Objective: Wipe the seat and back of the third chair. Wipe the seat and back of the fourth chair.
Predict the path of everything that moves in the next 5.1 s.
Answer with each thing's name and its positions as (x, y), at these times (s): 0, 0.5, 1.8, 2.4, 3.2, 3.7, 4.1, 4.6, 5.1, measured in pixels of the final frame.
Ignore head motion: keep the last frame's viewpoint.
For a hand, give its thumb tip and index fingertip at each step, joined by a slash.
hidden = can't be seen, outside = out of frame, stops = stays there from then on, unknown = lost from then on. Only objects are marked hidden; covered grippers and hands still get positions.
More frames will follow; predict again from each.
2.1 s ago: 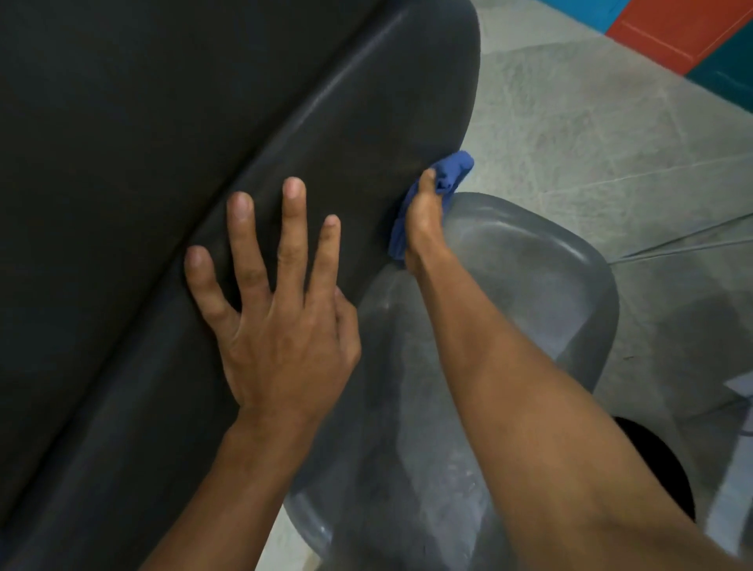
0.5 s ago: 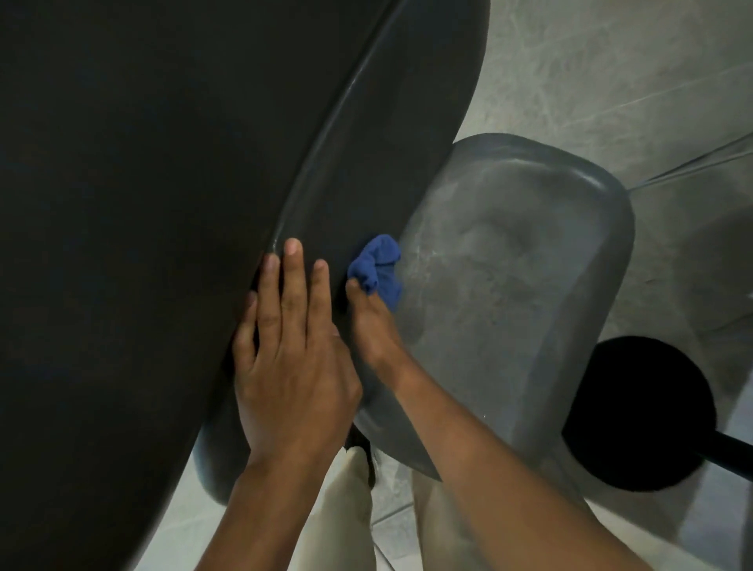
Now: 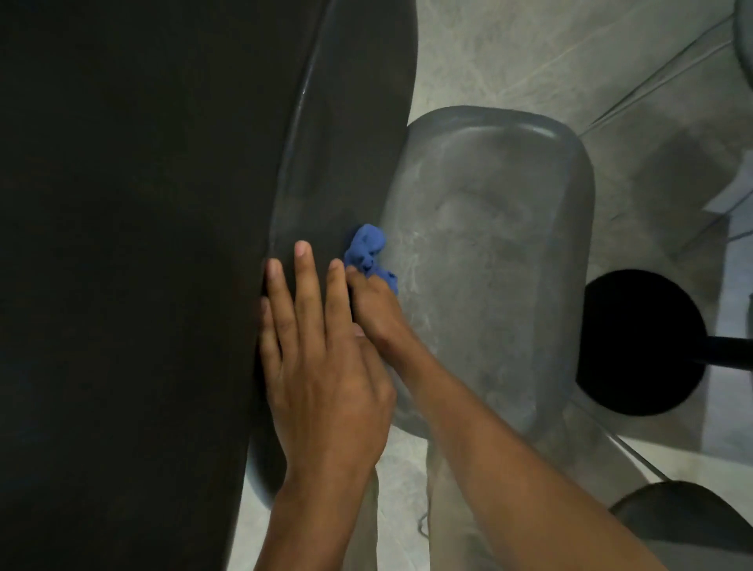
blue cleaning cloth: (368, 255) (345, 275) (311, 509) (343, 433) (332, 481) (335, 489) (345, 421) outside outside
left hand: (348, 329)/(322, 257) (316, 451)/(300, 383) (230, 510)/(262, 447) (248, 428)/(241, 374) (248, 435)/(237, 365) (247, 435)/(242, 374) (248, 436)/(239, 398) (251, 481)/(286, 436) outside
right hand: (346, 271)/(336, 289) (314, 288)/(304, 296) (266, 544)/(291, 459) (321, 450)/(318, 421) (332, 465)/(311, 462) (299, 502)/(293, 472) (336, 391)/(320, 387) outside outside

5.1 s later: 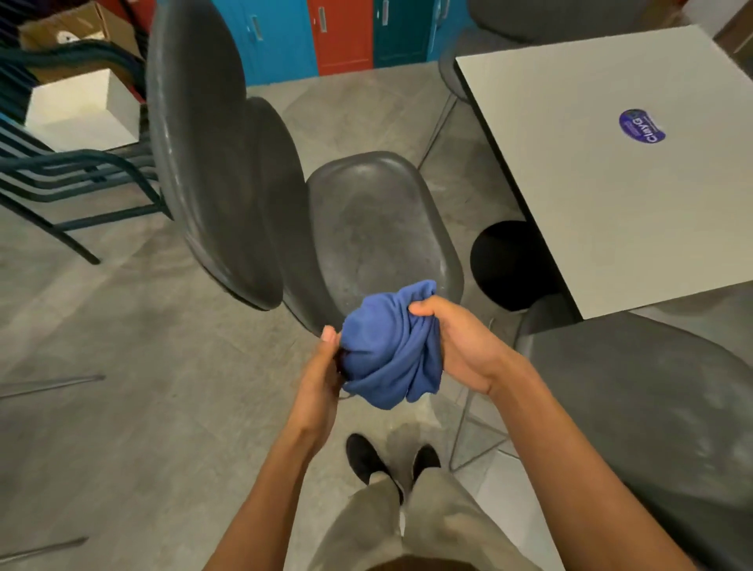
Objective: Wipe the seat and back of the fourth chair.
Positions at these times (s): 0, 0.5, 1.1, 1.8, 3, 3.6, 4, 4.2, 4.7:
blue cleaning cloth: (391, 346) (469, 416) (370, 486) (192, 419) (119, 154) (117, 52) (170, 25) outside outside
left hand: (330, 323)/(368, 329) (435, 391)/(436, 391) (315, 442)/(327, 454) (136, 377)/(151, 389) (85, 121)/(97, 134) (100, 22)/(110, 37) outside/(164, 7) outside outside
right hand: (408, 312)/(387, 317) (512, 376)/(496, 372) (411, 425)/(401, 446) (245, 371)/(241, 386) (157, 133)/(152, 149) (149, 36)/(142, 44) (203, 18)/(195, 28) outside/(222, 7) outside

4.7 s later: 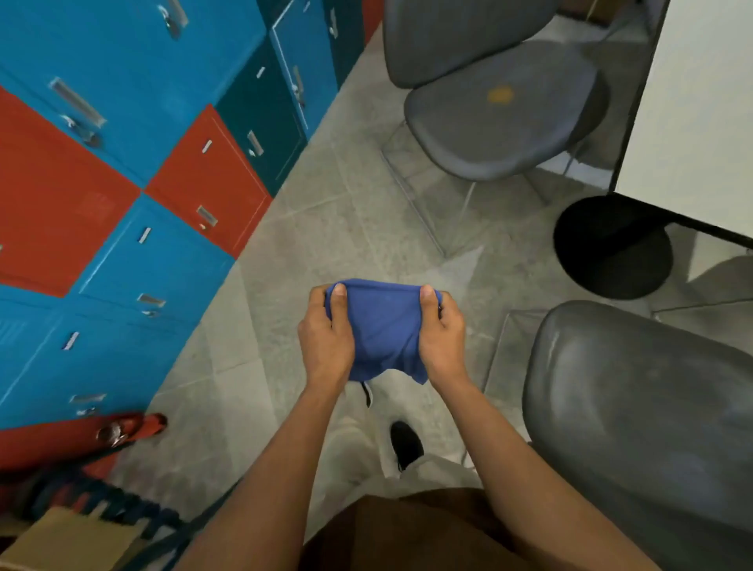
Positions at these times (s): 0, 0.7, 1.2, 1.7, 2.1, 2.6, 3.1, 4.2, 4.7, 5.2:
blue cleaning cloth: (385, 327) (400, 140) (450, 53) (478, 30) (471, 53) (460, 88) (461, 93) (455, 94) (490, 77) (491, 77)
left hand: (336, 286)/(342, 293) (380, 95)/(381, 108) (439, 14)/(436, 29) outside/(474, 4) (474, 19)/(470, 31) (463, 63)/(457, 72) (479, 96)/(481, 85) (455, 102)/(459, 94) (501, 75)/(501, 65) (497, 83)/(502, 74)
right hand: (428, 287)/(423, 314) (447, 124)/(433, 145) (492, 43)/(475, 60) (498, 31)/(486, 58) (490, 65)/(482, 76) (477, 92)/(474, 98) (486, 105)/(493, 107) (502, 132)/(518, 132) (530, 131)/(550, 129) (531, 132)/(549, 130)

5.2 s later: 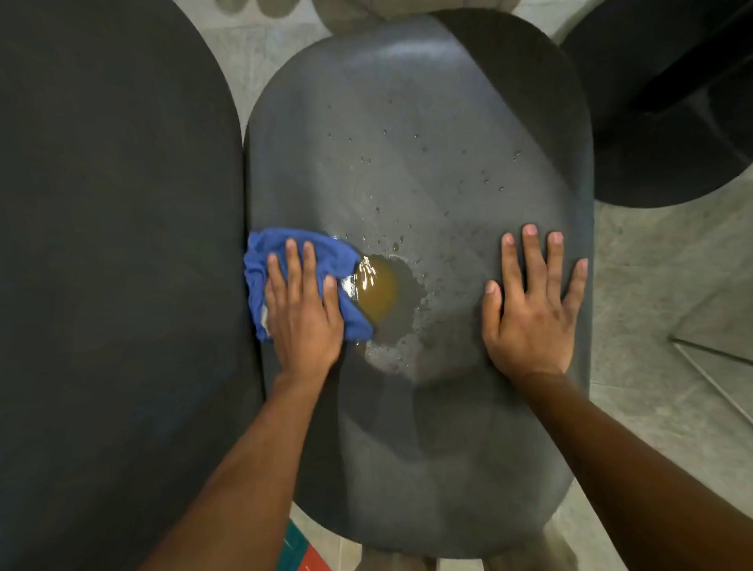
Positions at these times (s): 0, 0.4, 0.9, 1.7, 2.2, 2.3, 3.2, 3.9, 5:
blue cleaning cloth: (305, 283) (326, 109) (304, 130) (414, 89) (330, 124) (404, 118) (514, 298) (416, 368) (421, 240)
left hand: (327, 279)/(303, 247) (364, 107)/(343, 59) (333, 118)/(307, 76) (472, 115)/(460, 60) (377, 145)/(356, 99) (456, 140)/(441, 89) (518, 348)/(541, 311) (430, 420)/(433, 376) (458, 257)/(433, 215)
right hand: (499, 282)/(521, 236) (497, 283)/(518, 237) (498, 282)/(520, 238) (497, 284)/(516, 239) (501, 295)/(516, 253) (503, 322)/(518, 279) (518, 405)/(528, 366) (537, 434)/(539, 401) (527, 431)/(538, 396)

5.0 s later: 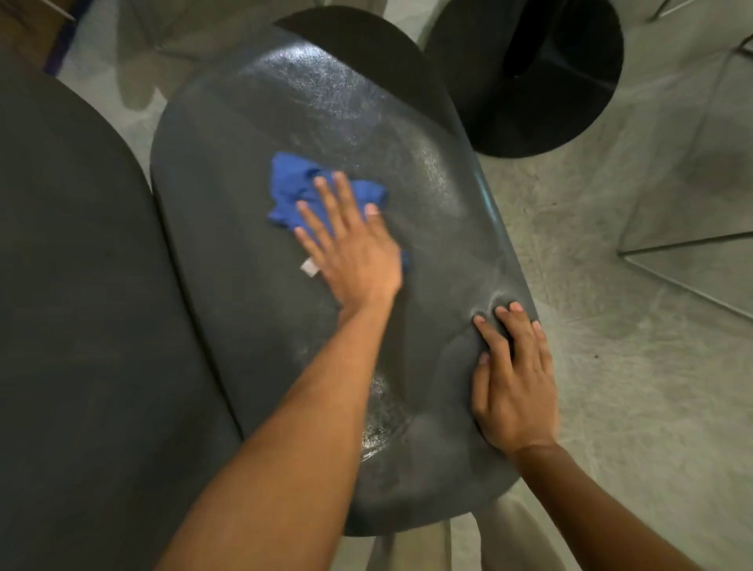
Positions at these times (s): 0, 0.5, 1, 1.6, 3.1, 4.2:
blue cleaning cloth: (329, 210) (296, 325) (433, 399) (415, 383) (430, 483) (480, 402)
left hand: (367, 213)/(334, 186) (324, 325)/(297, 299) (446, 433)/(444, 387) (428, 399)/(403, 351) (375, 485)/(360, 440) (334, 452)/(316, 412)
right hand: (489, 352)/(487, 317) (491, 361)/(490, 323) (541, 436)/(533, 406) (490, 383)/(483, 362) (482, 449)/(465, 409) (457, 428)/(472, 380)

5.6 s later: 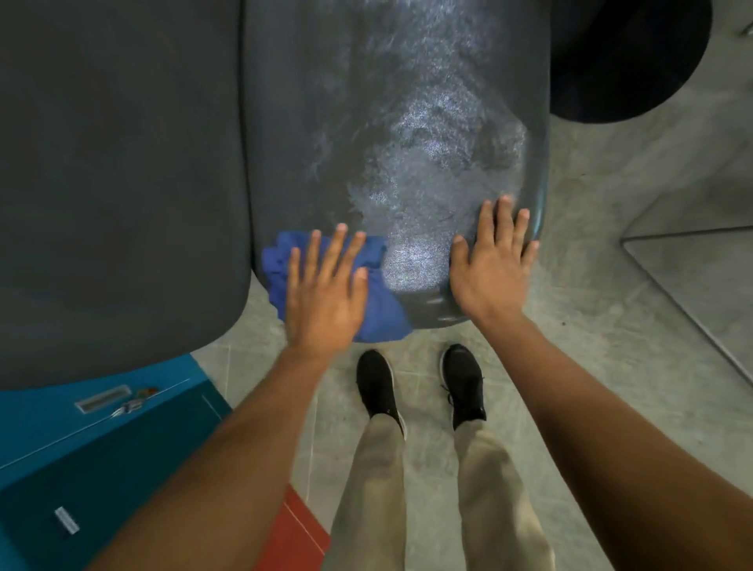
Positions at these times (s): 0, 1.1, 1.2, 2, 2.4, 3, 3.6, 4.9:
blue cleaning cloth: (334, 283) (385, 208) (381, 213) (489, 173) (444, 174) (369, 219) (329, 253) (378, 254)
left hand: (357, 270)/(352, 238) (417, 214)/(404, 175) (400, 218)/(389, 184) (524, 196)/(531, 161) (476, 181)/(486, 147) (400, 226)/(396, 188) (363, 249)/(355, 214) (402, 266)/(405, 230)
right hand: (461, 238)/(492, 204) (457, 239)/(489, 202) (457, 239)/(489, 202) (467, 276)/(513, 243) (496, 284)/(516, 262) (501, 282)/(514, 259) (443, 242)/(444, 225) (448, 206)/(457, 191)

